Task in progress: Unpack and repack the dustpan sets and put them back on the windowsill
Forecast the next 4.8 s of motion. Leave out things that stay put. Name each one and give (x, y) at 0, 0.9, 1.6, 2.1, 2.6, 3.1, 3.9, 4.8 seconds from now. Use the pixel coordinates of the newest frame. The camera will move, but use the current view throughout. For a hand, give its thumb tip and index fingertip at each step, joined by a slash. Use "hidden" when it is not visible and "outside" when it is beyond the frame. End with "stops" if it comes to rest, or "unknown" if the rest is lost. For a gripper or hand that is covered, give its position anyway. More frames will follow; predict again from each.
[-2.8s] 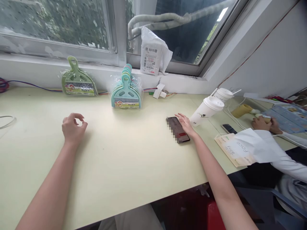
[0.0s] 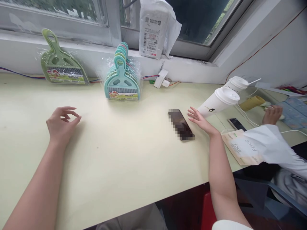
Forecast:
teal dustpan: (122, 83) (122, 83) (109, 117) (106, 111) (111, 120) (110, 130) (122, 116) (113, 123)
teal hand brush: (122, 82) (122, 82) (109, 114) (105, 109) (109, 119) (108, 128) (120, 114) (112, 122)
printed paper label card: (123, 96) (123, 96) (113, 130) (115, 122) (121, 127) (121, 135) (132, 123) (164, 119)
clear plastic bag of teal set: (122, 80) (122, 80) (107, 117) (103, 115) (106, 127) (85, 124) outside outside
left hand: (80, 117)/(77, 109) (74, 121)/(76, 117) (95, 126)/(101, 120) (93, 127)/(99, 120) (81, 117)/(90, 120) (75, 119)/(75, 116) (61, 122)/(44, 113) (95, 120)/(101, 120)
right hand: (189, 119)/(190, 107) (135, 100)/(139, 94) (127, 120)/(127, 115) (121, 127)/(122, 132) (122, 128)/(128, 125) (121, 136)/(124, 127) (135, 125)/(138, 121) (153, 114)/(150, 117)

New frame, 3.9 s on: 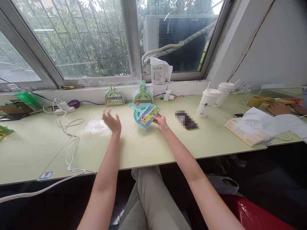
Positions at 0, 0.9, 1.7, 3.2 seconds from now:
teal dustpan: (144, 115) (139, 121) (143, 122) (153, 128)
teal hand brush: (143, 114) (138, 121) hidden (150, 130)
printed paper label card: (150, 116) (170, 114) (176, 114) (176, 114)
left hand: (118, 114)/(112, 111) (131, 115)/(133, 117) (134, 116)/(137, 119) (137, 125)/(139, 119)
right hand: (152, 116)/(154, 114) (163, 111)/(161, 113) unknown

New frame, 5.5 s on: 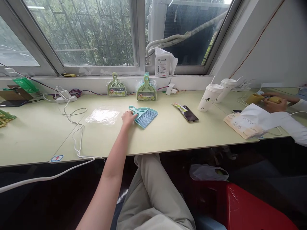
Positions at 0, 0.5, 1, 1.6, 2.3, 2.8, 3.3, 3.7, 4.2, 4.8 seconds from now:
teal dustpan: (144, 116) (141, 115) (138, 111) (138, 111) (138, 110) (137, 107) (141, 108) (146, 107) (146, 106) (148, 106)
teal hand brush: (143, 116) (140, 114) (137, 110) (138, 110) (138, 110) (136, 107) (141, 108) (144, 105) (145, 104) (147, 105)
printed paper label card: (179, 107) (179, 107) (179, 107) (178, 107) (158, 111) (160, 117) (156, 113) (152, 110) stops
left hand: (137, 115)/(133, 115) (134, 112)/(131, 111) (133, 111)/(132, 109) (134, 110)/(132, 109) (132, 110)/(132, 108) (132, 107)/(132, 106) (140, 108)/(138, 106) (148, 111)/(145, 107) (146, 112)/(144, 107) (138, 106)/(138, 106)

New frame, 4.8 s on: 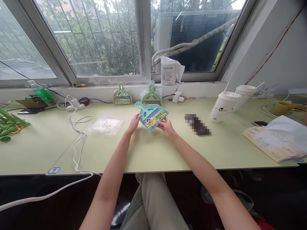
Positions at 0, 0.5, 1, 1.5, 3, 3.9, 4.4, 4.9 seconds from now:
teal dustpan: (153, 116) (154, 116) (157, 117) (156, 119) (155, 120) (153, 114) (153, 113) (156, 109)
teal hand brush: (151, 114) (153, 115) (155, 116) (155, 117) (153, 119) (152, 112) (152, 111) (155, 107)
clear plastic bag of teal set: (106, 125) (126, 122) (136, 118) (137, 118) (130, 118) (142, 108) (148, 111) (155, 107)
left hand: (141, 116)/(142, 115) (133, 126)/(138, 126) (131, 121)/(132, 113) (131, 123)/(132, 114) (132, 118)/(133, 119) (136, 112)/(140, 111) (150, 118)/(152, 116) (152, 118)/(157, 116)
right hand: (157, 121)/(159, 118) (161, 120)/(162, 117) (164, 121)/(164, 117) (163, 121)/(164, 117) (162, 122)/(162, 118) (159, 119)/(160, 116) (158, 119)/(159, 118) (159, 117)/(163, 114)

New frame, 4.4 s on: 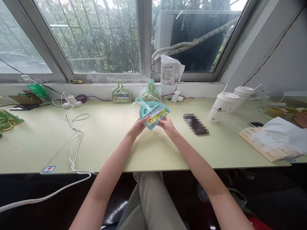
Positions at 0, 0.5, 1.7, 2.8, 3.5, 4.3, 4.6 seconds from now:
teal dustpan: (152, 112) (156, 107) (146, 111) (156, 112) (125, 108) (119, 95) (119, 95)
teal hand brush: (151, 110) (155, 105) (145, 110) (156, 110) (125, 106) (119, 94) (119, 94)
printed paper label card: (156, 118) (160, 115) (148, 116) (157, 119) (126, 114) (119, 101) (119, 101)
clear plastic bag of teal set: (148, 109) (155, 106) (146, 111) (156, 111) (125, 106) (119, 94) (119, 94)
left hand: (149, 117)/(151, 115) (151, 117)/(156, 115) (142, 117)/(143, 114) (149, 119)/(149, 116) (117, 114)/(115, 114) (110, 113)/(113, 112) (111, 113)/(114, 112)
right hand: (157, 118)/(159, 117) (158, 116)/(162, 113) (163, 119)/(160, 116) (164, 117)/(167, 114) (137, 113)/(137, 109) (128, 100)/(129, 97) (128, 100)/(130, 100)

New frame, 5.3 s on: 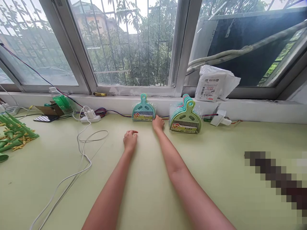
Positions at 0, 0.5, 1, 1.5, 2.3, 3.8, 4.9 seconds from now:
green dustpan and brush set: (186, 120) (186, 120) (186, 120) (186, 120) (179, 143) (195, 156) (196, 151)
clear plastic bag of green set: (186, 119) (186, 119) (186, 119) (186, 119) (180, 141) (190, 161) (135, 145)
left hand: (134, 135)/(138, 134) (135, 135)/(138, 134) (135, 134)/(138, 133) (137, 134)/(139, 132) (161, 144)/(159, 137) (171, 155)/(167, 153) (178, 148)/(178, 147)
right hand: (155, 119)/(155, 119) (155, 119)/(156, 119) (157, 127)/(159, 121) (204, 130)/(209, 128) (191, 144)/(189, 142) (203, 159)/(205, 151) (204, 155)/(205, 150)

